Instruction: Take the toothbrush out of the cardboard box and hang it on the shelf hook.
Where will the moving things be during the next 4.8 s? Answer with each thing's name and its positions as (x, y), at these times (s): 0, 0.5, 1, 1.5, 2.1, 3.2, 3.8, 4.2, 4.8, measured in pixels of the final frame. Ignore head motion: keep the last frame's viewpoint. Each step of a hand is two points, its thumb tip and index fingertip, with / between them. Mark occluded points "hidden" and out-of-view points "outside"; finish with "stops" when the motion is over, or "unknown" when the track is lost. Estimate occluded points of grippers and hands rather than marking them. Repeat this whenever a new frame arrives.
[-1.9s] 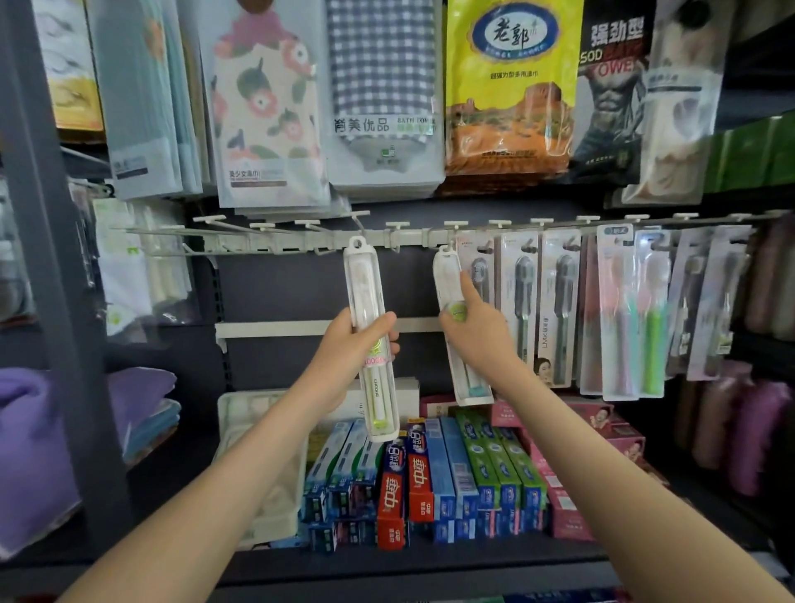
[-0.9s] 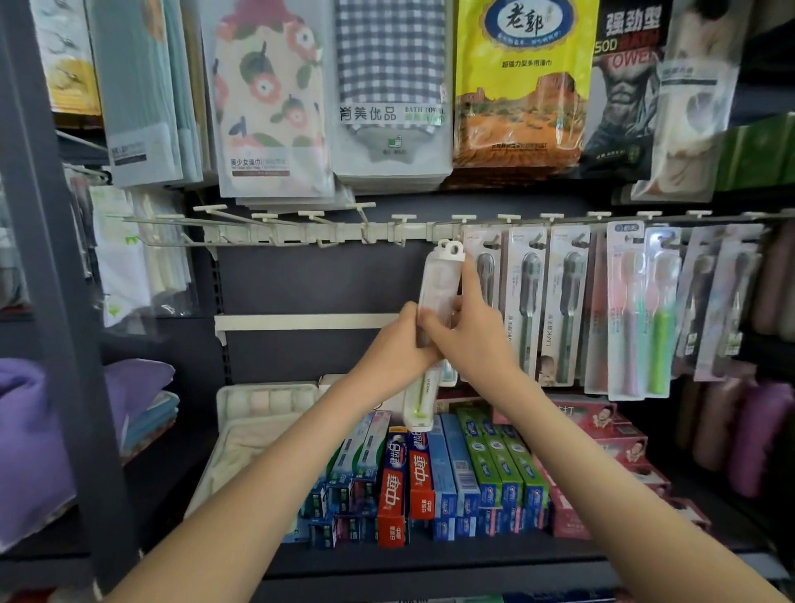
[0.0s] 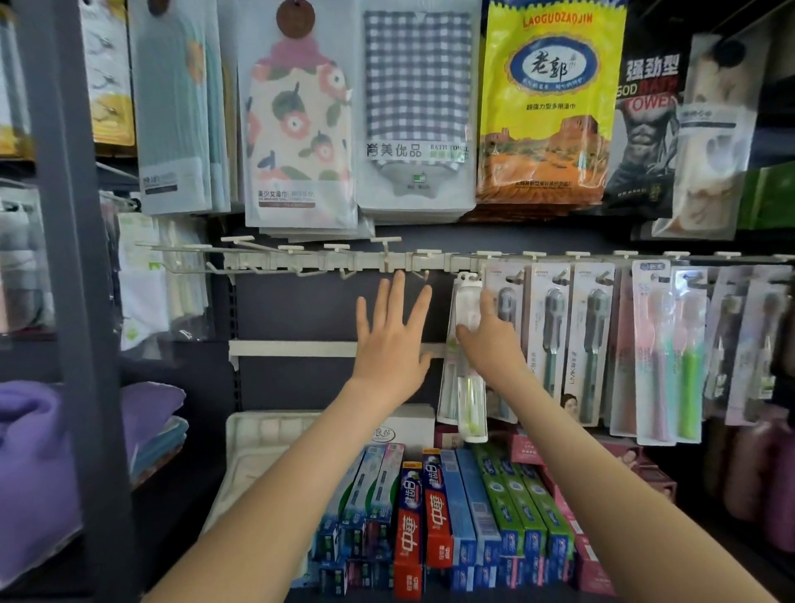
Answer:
green toothbrush in white case: (470, 358) (459, 339) stops
green toothbrush in white case: hidden hidden hidden outside outside outside outside outside (317, 439)
orange toothbrush in clear purple-label case: hidden hidden hidden outside outside outside outside outside (355, 442)
left hand: (426, 345)/(424, 277) (440, 460)/(434, 394) outside outside outside outside outside outside (336, 469)/(337, 445)
right hand: (462, 323)/(488, 286) (461, 430)/(481, 377) outside outside outside outside outside outside (346, 459)/(347, 448)

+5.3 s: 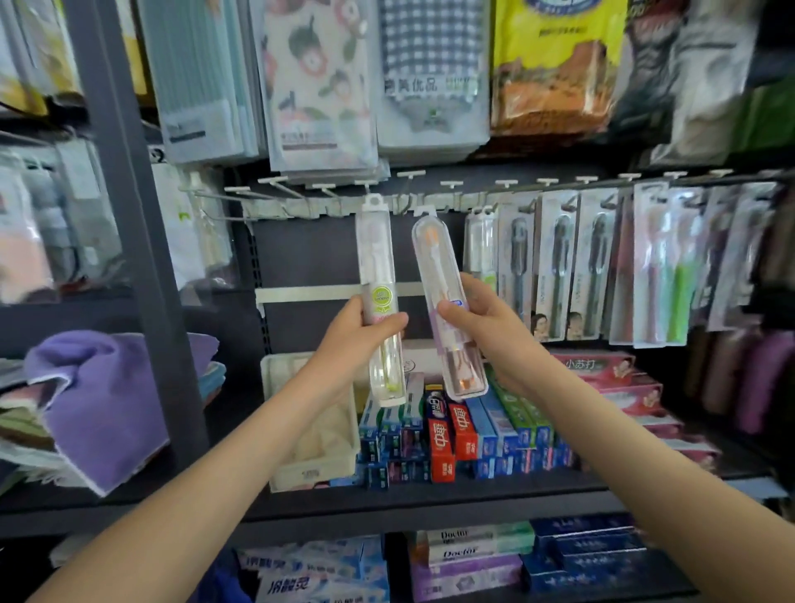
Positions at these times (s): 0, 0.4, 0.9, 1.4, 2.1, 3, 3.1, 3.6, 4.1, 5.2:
green toothbrush in white case: (380, 300) (367, 272) (343, 278) (342, 287) (349, 303) (403, 302) (427, 296) (527, 292) (501, 291) hidden
orange toothbrush in clear purple-label case: (448, 303) (459, 280) (443, 274) (427, 271) (433, 276) (405, 294) stops
left hand: (406, 315)/(395, 303) (395, 279)/(383, 276) (372, 288)/(361, 281) (368, 295)/(356, 287) (374, 315)/(367, 303) (428, 311)/(418, 291) (454, 308)/(446, 286) (464, 248)/(428, 213) (471, 228)/(463, 169) outside
right hand: (437, 300)/(434, 273) (450, 270)/(449, 251) (436, 266)/(432, 244) (421, 265)/(418, 239) (432, 262)/(440, 243) (406, 253)/(413, 243) (409, 263)/(428, 227) (508, 244)/(525, 208) (490, 244)/(506, 214) outside

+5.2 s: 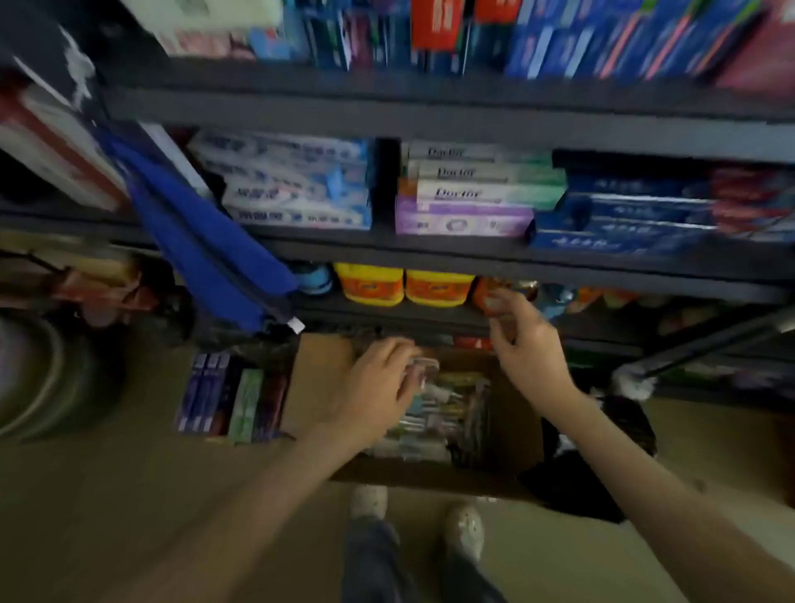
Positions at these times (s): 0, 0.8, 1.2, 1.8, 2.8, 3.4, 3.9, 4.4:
beige toothbrush in slim clear tube: hidden (400, 447) (401, 444) (408, 393) (258, 100) hidden hidden hidden
toothbrush in white green-label case: hidden hidden hidden (413, 399) (322, 83) hidden hidden hidden
left hand: (420, 365)/(422, 350) (383, 447)/(382, 426) (387, 439)/(382, 422) (430, 408)/(426, 398) (294, 97)/(306, 69) unknown
right hand: (491, 328)/(489, 296) (415, 463)/(419, 430) (421, 454)/(423, 440) (420, 426)/(422, 411) (290, 151)/outside unknown

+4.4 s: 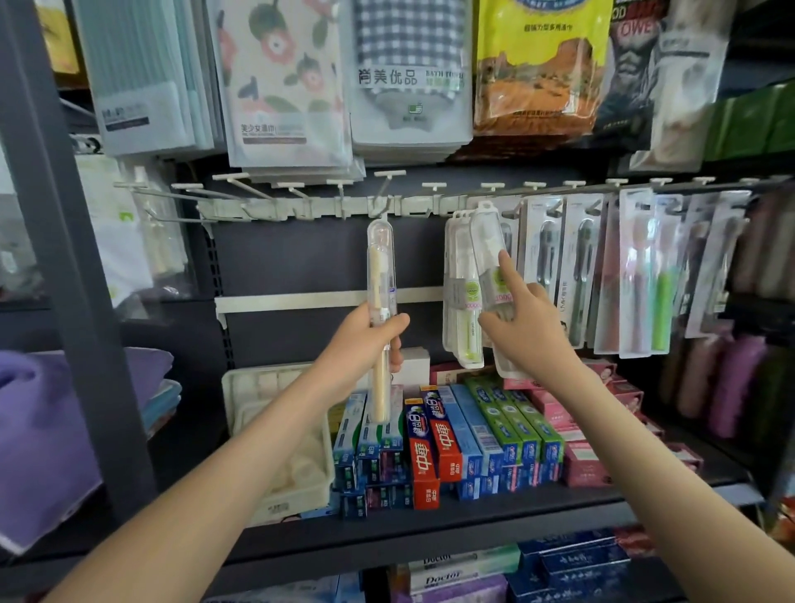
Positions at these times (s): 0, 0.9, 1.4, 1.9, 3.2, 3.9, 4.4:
beige toothbrush in slim clear tube: (380, 326) (386, 349) (392, 313) (371, 291) (347, 277) hidden hidden
toothbrush in white green-label case: (497, 288) (464, 285) stops
left hand: (407, 315)/(405, 318) (408, 333)/(410, 332) (398, 335)/(389, 333) (296, 263)/(268, 212) (295, 327)/(288, 276) outside outside
right hand: (480, 307)/(501, 243) (404, 306)/(389, 301) (365, 274)/(381, 269) (344, 248)/(366, 254) (338, 309)/(359, 271) outside outside

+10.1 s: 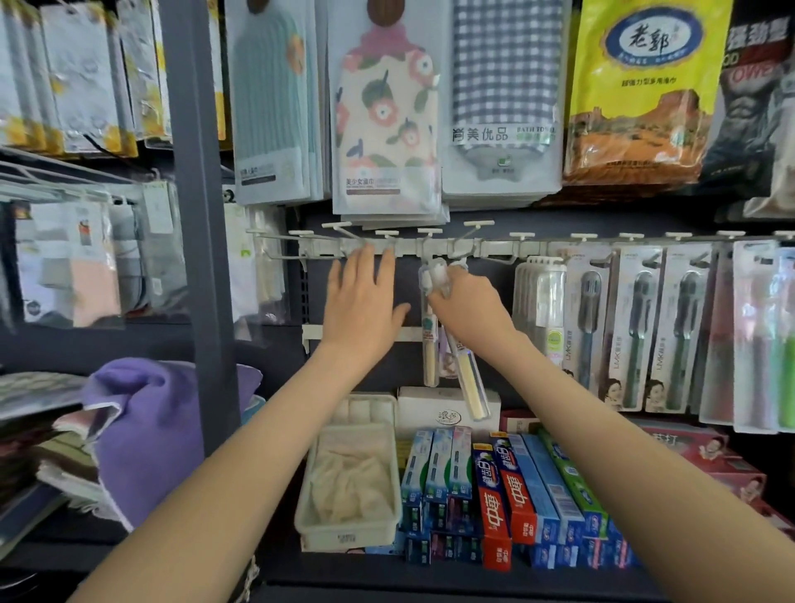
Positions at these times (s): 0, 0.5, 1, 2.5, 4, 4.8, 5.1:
beige toothbrush in slim clear tube: (460, 339) (430, 339) (420, 332) hidden hidden hidden hidden
left hand: (405, 299)/(384, 243) (394, 305)/(391, 249) (426, 471)/(415, 418) outside outside outside outside
right hand: (437, 290)/(442, 291) (423, 293)/(436, 289) (437, 443)/(439, 394) outside outside outside outside

